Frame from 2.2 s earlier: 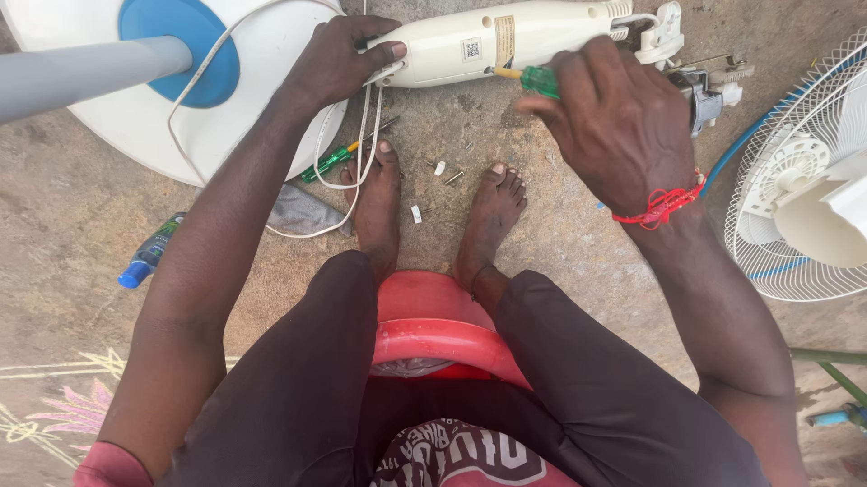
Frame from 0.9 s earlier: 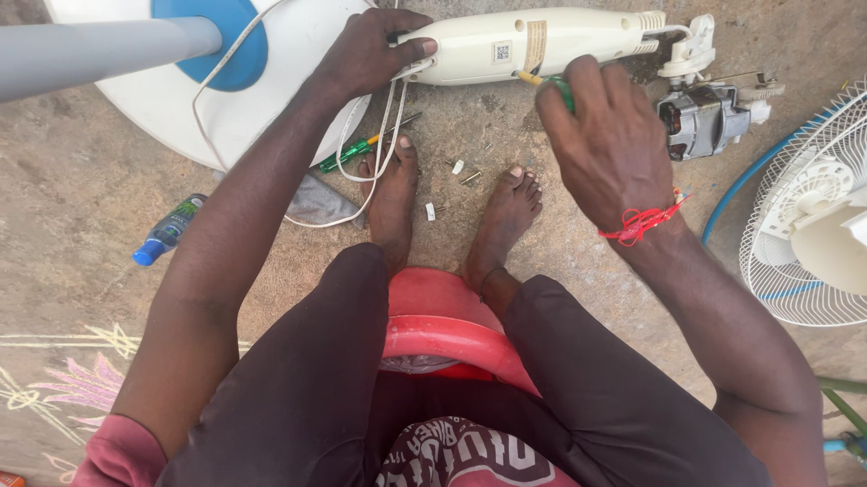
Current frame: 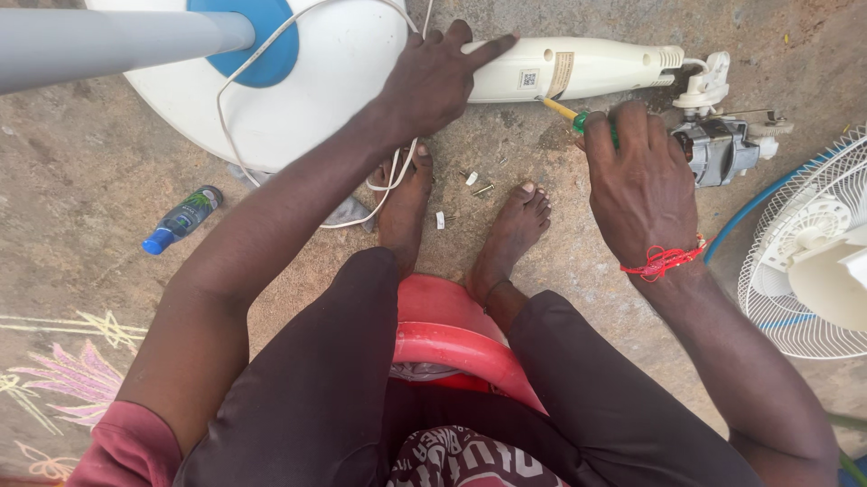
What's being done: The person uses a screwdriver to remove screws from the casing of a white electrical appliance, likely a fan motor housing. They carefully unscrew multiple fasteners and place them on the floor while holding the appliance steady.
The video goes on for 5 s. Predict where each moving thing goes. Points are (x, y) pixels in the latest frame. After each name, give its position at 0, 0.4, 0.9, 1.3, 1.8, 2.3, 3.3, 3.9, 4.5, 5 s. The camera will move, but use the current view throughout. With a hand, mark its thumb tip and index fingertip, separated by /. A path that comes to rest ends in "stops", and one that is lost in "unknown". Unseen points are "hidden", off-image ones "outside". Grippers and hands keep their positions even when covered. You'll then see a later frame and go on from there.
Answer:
green-handled screwdriver with yellow shaft: (574, 118) (571, 127) (575, 119) (571, 127) (574, 109) (577, 110) (577, 110) (556, 115) (559, 98) (545, 107)
left hand: (469, 71)/(510, 32) (482, 87)/(516, 29) (472, 81)/(514, 22) (476, 106)/(507, 23) stops
right hand: (584, 146)/(602, 134) (580, 157)/(589, 136) (574, 146)/(614, 127) (582, 153)/(615, 165) (582, 146)/(626, 143) (611, 139)/(605, 123) (608, 127)/(614, 120) (591, 153)/(588, 133) (598, 117)/(614, 122) (583, 137)/(588, 127)

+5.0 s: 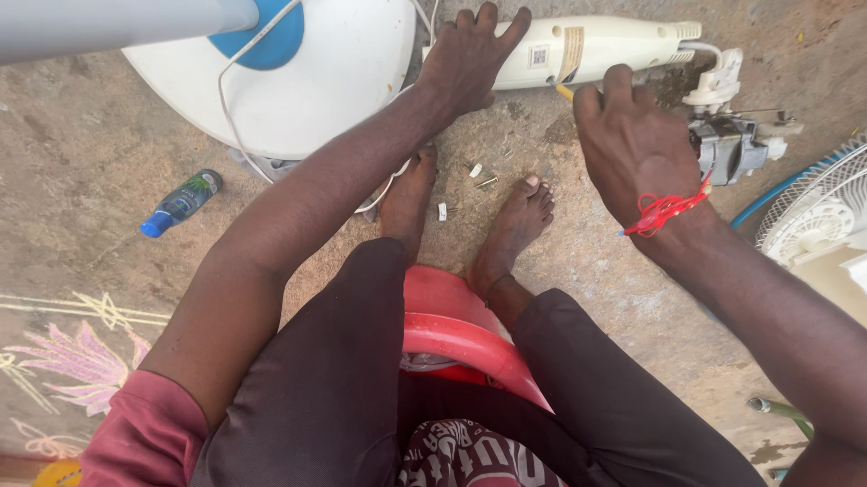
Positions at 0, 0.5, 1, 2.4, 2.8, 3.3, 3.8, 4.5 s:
green-handled screwdriver with yellow shaft: (569, 93) (586, 96) (569, 87) (568, 89) (583, 98) (567, 89) (587, 101) (566, 88)
right hand: (606, 125)/(613, 115) (596, 116)/(630, 127) (603, 108)/(622, 119) (598, 111)/(616, 124) (582, 118)/(628, 127) (599, 113)/(612, 119) (591, 127)/(628, 115) (607, 121)/(613, 108)

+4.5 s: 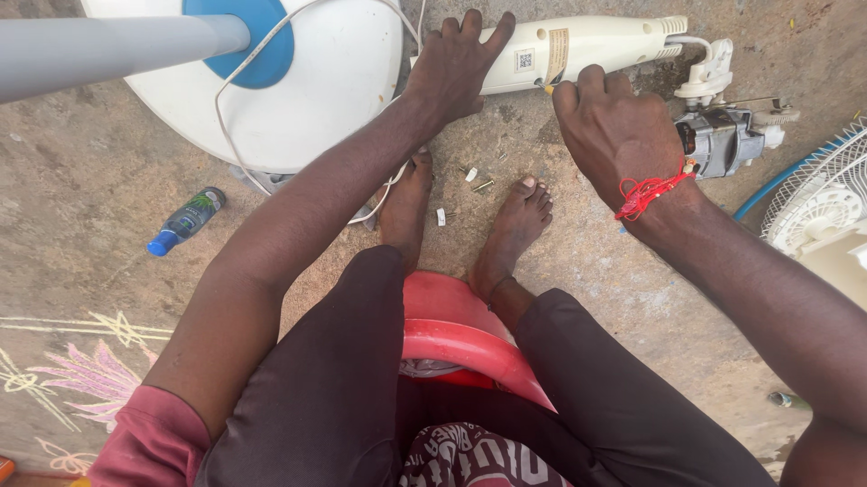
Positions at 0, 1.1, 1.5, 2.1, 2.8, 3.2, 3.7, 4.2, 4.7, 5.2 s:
green-handled screwdriver with yellow shaft: (550, 89) (555, 92) (549, 89) (558, 93) (566, 112) (623, 144) (536, 199) (539, 198) (545, 192) (545, 192)
long white plastic fan casing: (550, 51) (550, 52) (548, 51) (550, 53) (551, 54) (554, 71) stops
left hand: (475, 100)/(502, 15) (474, 96)/(502, 14) (474, 97)/(501, 13) (474, 93)/(505, 13) (469, 81)/(505, 14) (492, 122)/(533, 93) (431, 195)/(430, 187) (462, 164)/(469, 158) (470, 159)/(477, 158) (471, 164)/(476, 162)
right hand: (593, 120)/(597, 107) (591, 113)/(599, 92) (586, 120)/(595, 118) (596, 112)/(603, 106) (566, 131)/(595, 140) (630, 167)/(651, 168) (546, 222)/(555, 211) (558, 218)/(558, 202) (563, 214)/(564, 196) (562, 214)/(563, 194)

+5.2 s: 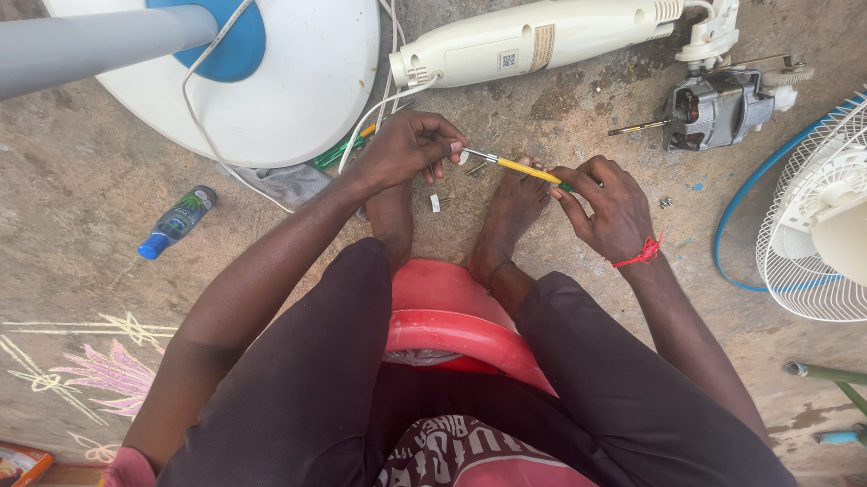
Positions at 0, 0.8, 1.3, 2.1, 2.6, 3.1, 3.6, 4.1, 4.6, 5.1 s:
green-handled screwdriver with yellow shaft: (534, 172) (533, 161) (541, 125) (595, 98) (568, 87) (553, 69) (559, 60) (548, 49) (555, 48) (557, 54)
small metal screw: (463, 147) (456, 129) (466, 78) (531, 38) hidden hidden hidden hidden hidden hidden
left hand: (455, 145)/(461, 142) (457, 136)/(469, 125) (406, 83)/(393, 31) (435, 98)/(446, 22) (438, 104)/(447, 28) (438, 100)/(457, 26) (433, 88)/(467, 24) (427, 75)/(472, 19) stops
right hand: (553, 194)/(554, 173) (556, 185)/(559, 162) (559, 156)/(567, 131) (610, 136)/(622, 111) (580, 131)/(592, 97) (594, 115)/(586, 87) (566, 85)/(599, 57) (583, 72)/(598, 80) (570, 63)/(601, 73) (573, 80)/(607, 85)

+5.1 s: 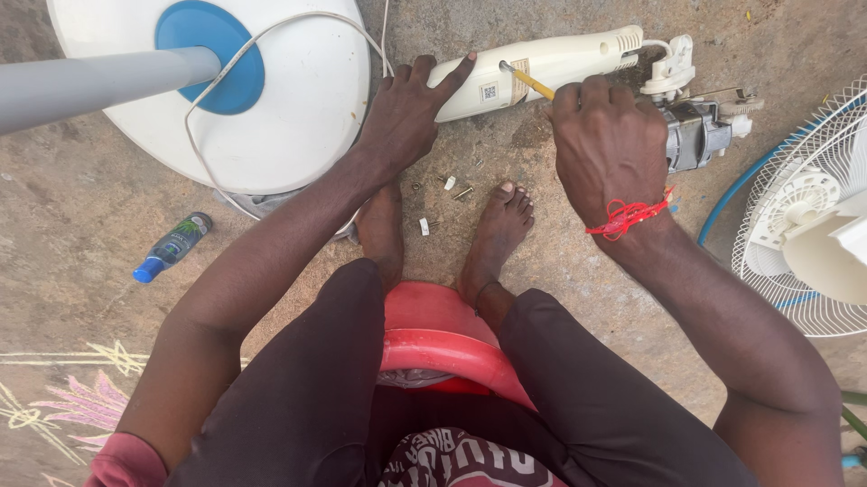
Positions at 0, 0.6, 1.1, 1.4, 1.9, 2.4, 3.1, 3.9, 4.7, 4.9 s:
green-handled screwdriver with yellow shaft: (545, 91) (571, 103) (598, 144) (590, 157) (581, 169) (579, 170) (581, 168) (579, 171) stops
small metal screw: hidden hidden (521, 84) (510, 96) (496, 115) (494, 118) (495, 115) (489, 119) stops
left hand: (423, 111)/(469, 58) (424, 109)/(470, 57) (487, 130)/(492, 61) (502, 119)/(512, 78) (494, 126)/(495, 112) (487, 125)/(494, 110) (488, 127)/(495, 111) (487, 127)/(496, 114) (482, 126)/(503, 113) (454, 109)/(467, 59)
right hand: (560, 113)/(591, 116) (594, 121)/(605, 117) (609, 180)/(636, 164) (605, 194)/(630, 178) (599, 206)/(623, 186) (600, 208)/(622, 188) (602, 205)/(623, 186) (602, 208)/(623, 192) (590, 203)/(613, 185) (588, 203)/(610, 186)

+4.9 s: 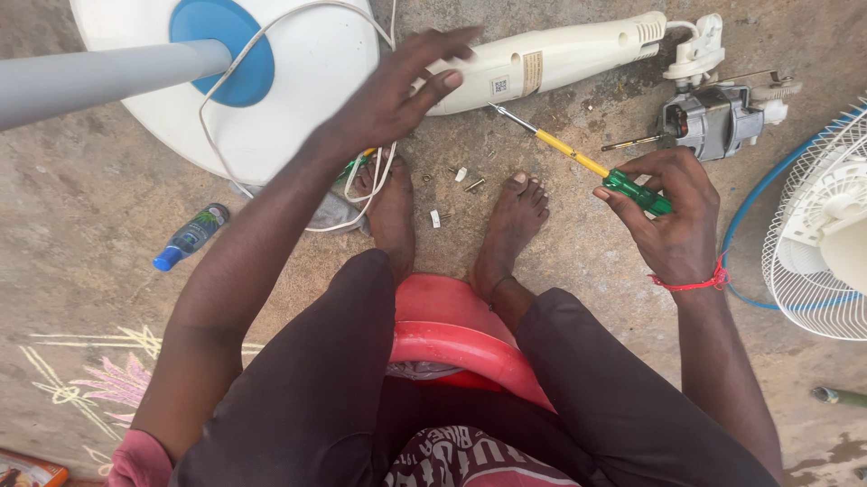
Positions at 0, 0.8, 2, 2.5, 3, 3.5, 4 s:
green-handled screwdriver with yellow shaft: (587, 161) (584, 161) (697, 104) (663, 120) (540, 176) (536, 174) (530, 175)
long white plastic fan casing: (524, 66) (523, 61) (527, 62) (530, 66) (538, 64) (551, 67) (558, 69)
small metal screw: (494, 107) (494, 109) (632, 32) (586, 56) hidden hidden hidden
left hand: (458, 93)/(471, 39) (411, 116)/(420, 63) (426, 122)/(432, 50) (431, 124)/(439, 54) (407, 125)/(439, 60) (418, 139)/(454, 74) (428, 141)/(459, 81)
right hand: (599, 192)/(623, 175) (597, 192)/(621, 179) (702, 149)/(731, 131) (670, 160)/(696, 150) (566, 207)/(575, 189) (556, 204)/(563, 183) (561, 201)/(548, 174)

